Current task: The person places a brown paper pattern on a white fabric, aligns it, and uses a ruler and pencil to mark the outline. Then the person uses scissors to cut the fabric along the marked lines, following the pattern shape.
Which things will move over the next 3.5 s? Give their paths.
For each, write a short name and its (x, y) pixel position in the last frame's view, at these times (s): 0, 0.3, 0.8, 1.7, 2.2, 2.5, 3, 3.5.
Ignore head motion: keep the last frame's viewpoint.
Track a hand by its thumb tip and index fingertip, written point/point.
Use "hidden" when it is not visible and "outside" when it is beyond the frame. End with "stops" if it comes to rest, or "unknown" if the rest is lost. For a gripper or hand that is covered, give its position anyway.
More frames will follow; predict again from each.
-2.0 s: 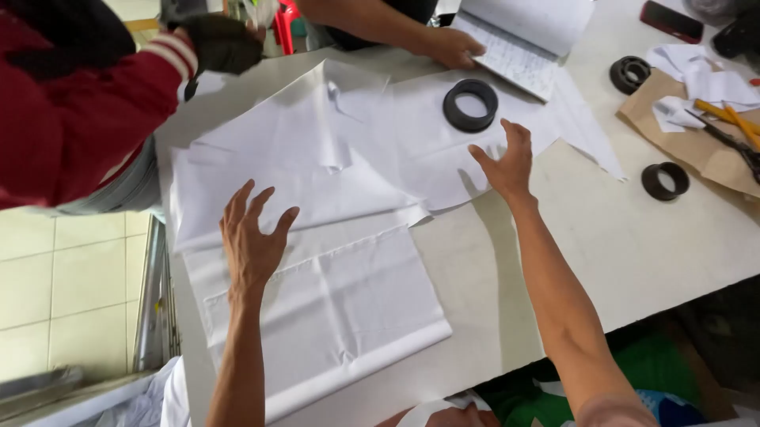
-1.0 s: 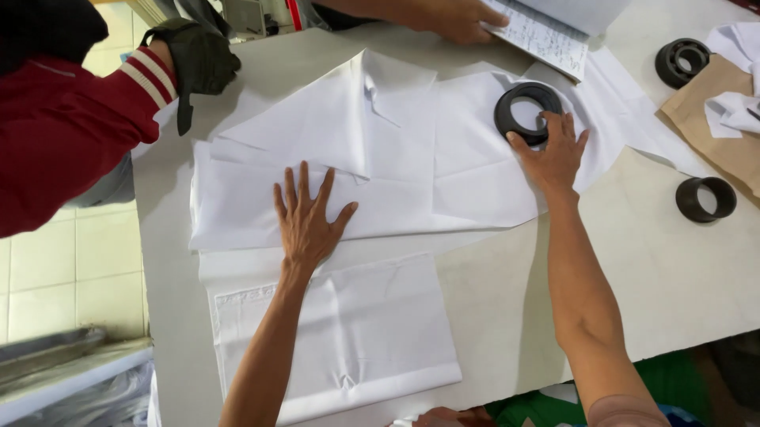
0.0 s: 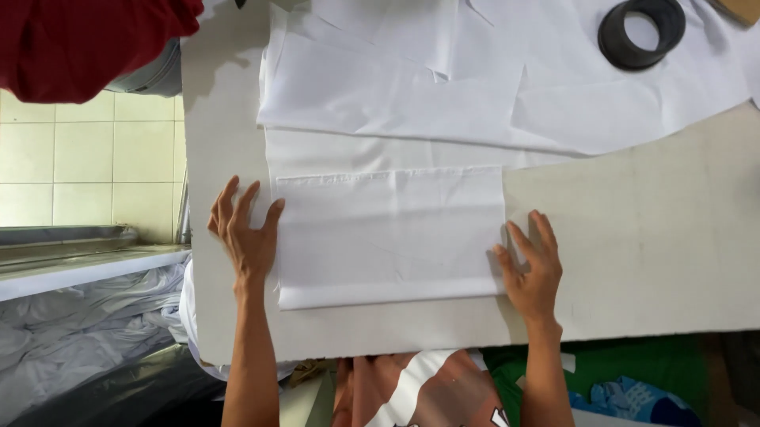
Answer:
large white fabric: (398, 160) (401, 154) (423, 113) stops
left hand: (282, 200)/(259, 186) (293, 198)/(263, 185) (403, 261)/(401, 260) outside outside outside outside unknown
right hand: (497, 247)/(509, 226) (497, 278)/(512, 257) (618, 304)/(615, 288) outside outside outside outside outside

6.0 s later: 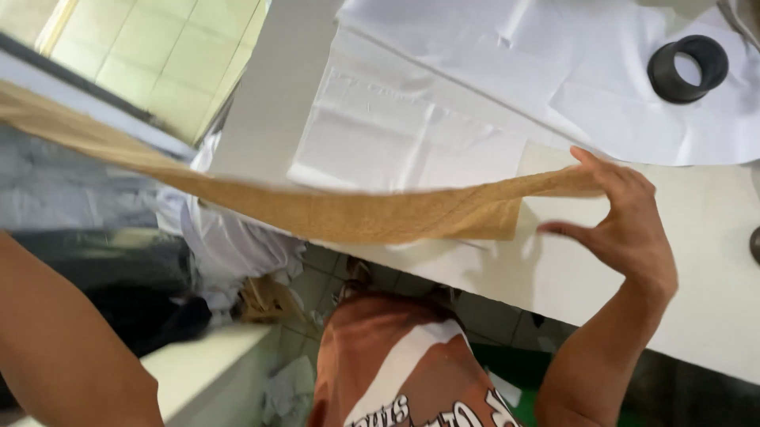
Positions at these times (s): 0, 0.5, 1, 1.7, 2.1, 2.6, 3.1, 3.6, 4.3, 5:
brown paper pattern: (309, 211) (268, 132) (337, 222) (313, 108) (296, 103) (284, 98) (318, 105) (324, 127) (248, 196) (135, 93)
large white fabric: (457, 101) (457, 101) (457, 101) (457, 101) (457, 101) (457, 101) (457, 101) (457, 101) (457, 101) (463, 67)
right hand: (546, 230)/(567, 148) (500, 112)/(515, 103) (527, 155)/(535, 141) (581, 59)/(621, 22) (530, 194)/(529, 189) (487, 219)/(469, 203) (481, 217)/(463, 199) (513, 216)/(511, 213) (569, 152)/(568, 141) (561, 81)/(562, 81)

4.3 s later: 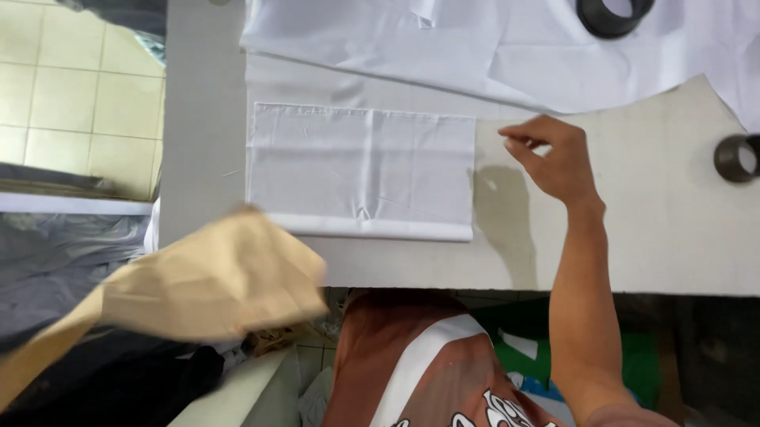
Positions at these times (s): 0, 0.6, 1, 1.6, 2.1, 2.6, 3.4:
brown paper pattern: (196, 285) (46, 207) (82, 120) (138, 104) (143, 99) (141, 109) (135, 260)
large white fabric: (386, 107) (380, 84) (379, 76) (365, 85) (353, 75) (362, 62) (360, 86)
left hand: (98, 255)/(96, 266) (159, 131)/(167, 144) (208, 79)/(210, 82) (260, 101)/(254, 97) (257, 79)/(254, 86) (246, 60)/(225, 52) (253, 205)/(233, 223)
right hand: (507, 145)/(503, 134) (484, 65)/(486, 63) (495, 14)/outside (463, 111)/(467, 105) (464, 99)/(470, 98) (468, 90)/(475, 79) (447, 206)/(465, 182)

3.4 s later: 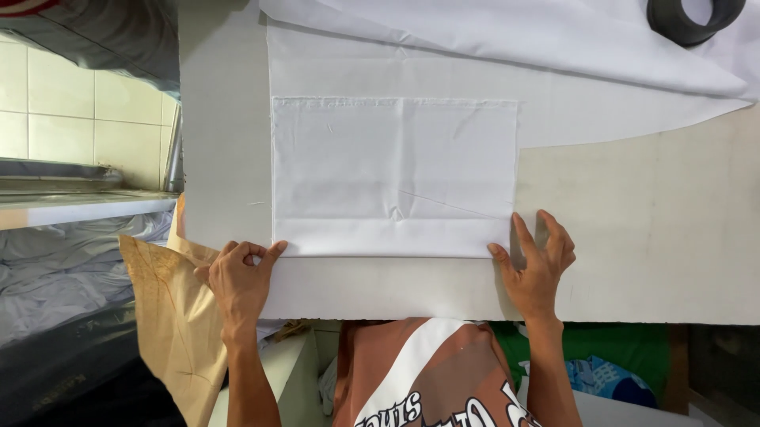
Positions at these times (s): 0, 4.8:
brown paper pattern: (176, 314) (240, 279)
large white fabric: (404, 119) (408, 104)
left hand: (288, 243)/(268, 262) (81, 400)/(39, 408)
right hand: (492, 243)/(512, 217) (461, 219)/(457, 202)

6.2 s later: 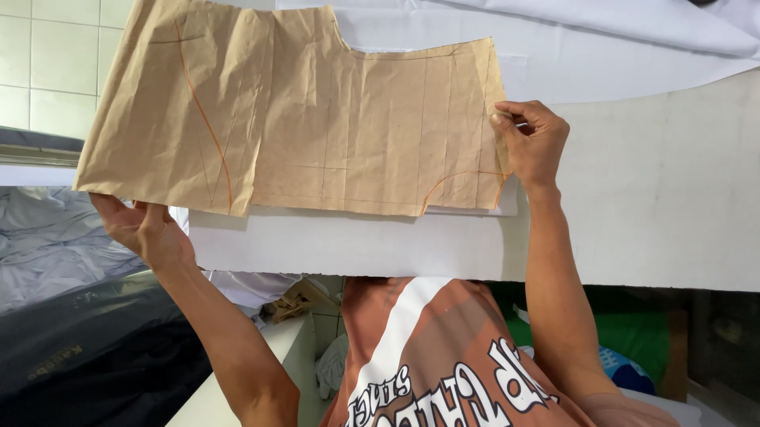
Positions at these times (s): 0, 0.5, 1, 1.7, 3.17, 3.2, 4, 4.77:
brown paper pattern: (297, 119) (303, 118) (310, 117) (315, 121) (331, 121) stops
left hand: (164, 182)/(96, 163) (179, 195)/(127, 177) (181, 201)/(132, 182) (181, 203)/(151, 189) (393, 194)/(389, 177) (393, 194)/(389, 177) (464, 184)/(471, 169) (479, 194)/(517, 160)
right hand: (495, 115)/(498, 107) (492, 113)/(492, 110) (498, 114)/(494, 109) (425, 206)/(417, 205) (486, 207)/(487, 196) (486, 207)/(487, 196) (489, 208)/(490, 200) (490, 206)/(491, 202)

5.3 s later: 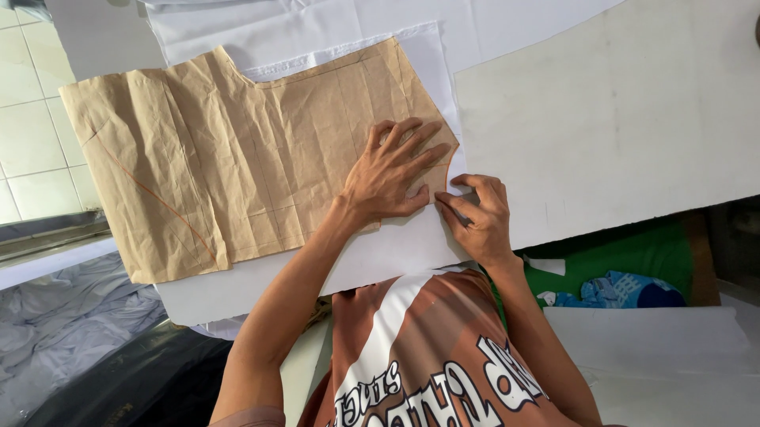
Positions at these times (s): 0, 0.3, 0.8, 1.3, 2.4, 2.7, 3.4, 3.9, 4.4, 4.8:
brown paper pattern: (255, 163) (255, 161) (255, 162) (253, 159) (268, 160) (270, 160) (227, 164) (215, 169) (212, 168) (227, 165)
left hand: (422, 190)/(450, 146) (422, 191)/(450, 146) (423, 191)/(449, 145) (421, 189)/(446, 144) (160, 249)/(149, 255) (134, 251)/(138, 264) (66, 267)/(85, 311) (37, 276)/(56, 319) (35, 276)/(50, 321) (56, 266)/(4, 285)
right hand: (439, 198)/(437, 195) (441, 195)/(440, 192) (439, 190)/(444, 169) (439, 191)/(444, 168) (434, 189)/(430, 172) (427, 191)/(425, 174) stops

